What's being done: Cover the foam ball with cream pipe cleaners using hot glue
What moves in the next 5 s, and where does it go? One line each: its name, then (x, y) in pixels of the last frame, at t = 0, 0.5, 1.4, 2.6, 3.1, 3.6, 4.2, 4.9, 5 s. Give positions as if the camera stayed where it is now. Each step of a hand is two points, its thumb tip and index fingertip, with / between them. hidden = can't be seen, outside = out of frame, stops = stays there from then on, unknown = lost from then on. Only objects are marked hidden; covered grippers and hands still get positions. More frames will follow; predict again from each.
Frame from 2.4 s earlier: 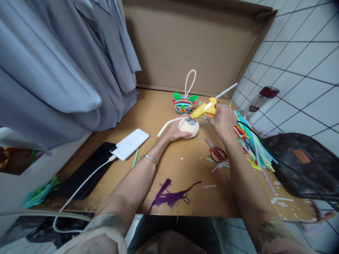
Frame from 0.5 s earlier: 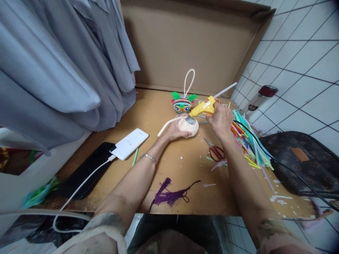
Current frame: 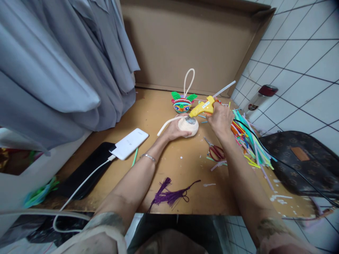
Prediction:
yellow hot glue gun: (204, 107) (204, 107) (204, 107) (210, 106) (211, 128) (218, 134) stops
right hand: (210, 114)/(211, 110) (210, 113)/(211, 110) (211, 113)/(211, 110) (210, 116)/(215, 112) (209, 130)/(217, 129) (184, 123)/(179, 121) (198, 120)/(198, 122) (195, 124)/(196, 126) (195, 125)/(196, 127)

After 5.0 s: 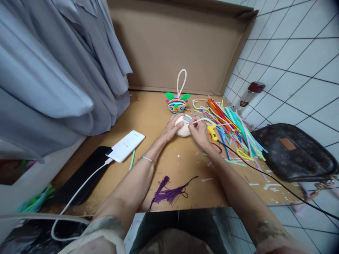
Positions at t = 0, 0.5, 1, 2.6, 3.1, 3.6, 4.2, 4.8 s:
left hand: (184, 124)/(185, 116) (179, 116)/(184, 116) (182, 119)/(184, 116) unknown

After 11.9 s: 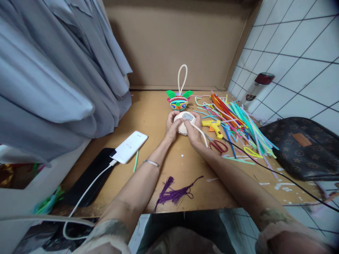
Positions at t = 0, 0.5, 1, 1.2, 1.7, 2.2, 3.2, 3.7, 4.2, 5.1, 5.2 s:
yellow hot glue gun: (213, 126) (213, 126) (213, 126) (213, 126) (213, 126) (213, 126) (213, 126) (213, 126) (213, 126) (214, 112) (211, 112)
left hand: (183, 119)/(178, 115) (180, 116)/(175, 115) (180, 117)/(176, 113) (181, 117)/(176, 113) (183, 119)/(179, 114) (185, 118)/(180, 115) (185, 120)/(187, 118) (194, 128)/(189, 116) (190, 125)/(179, 113) stops

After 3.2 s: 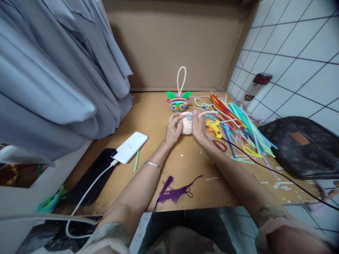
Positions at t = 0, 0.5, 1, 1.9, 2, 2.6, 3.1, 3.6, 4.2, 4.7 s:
yellow hot glue gun: (214, 126) (214, 126) (214, 126) (212, 112) (209, 112) (202, 112) (202, 113) (203, 112) stops
left hand: (185, 120)/(186, 118) (193, 128)/(188, 117) (190, 125)/(179, 114) (190, 127)/(181, 113) (190, 128)/(181, 113) (190, 129)/(183, 113) (190, 130)/(184, 113) stops
right hand: (194, 110)/(191, 115) (185, 111)/(184, 122) (192, 119)/(194, 114) (210, 119)/(216, 115) (207, 119)/(214, 115) (201, 120)/(207, 115) (202, 118)/(208, 115) (203, 118)/(207, 114) stops

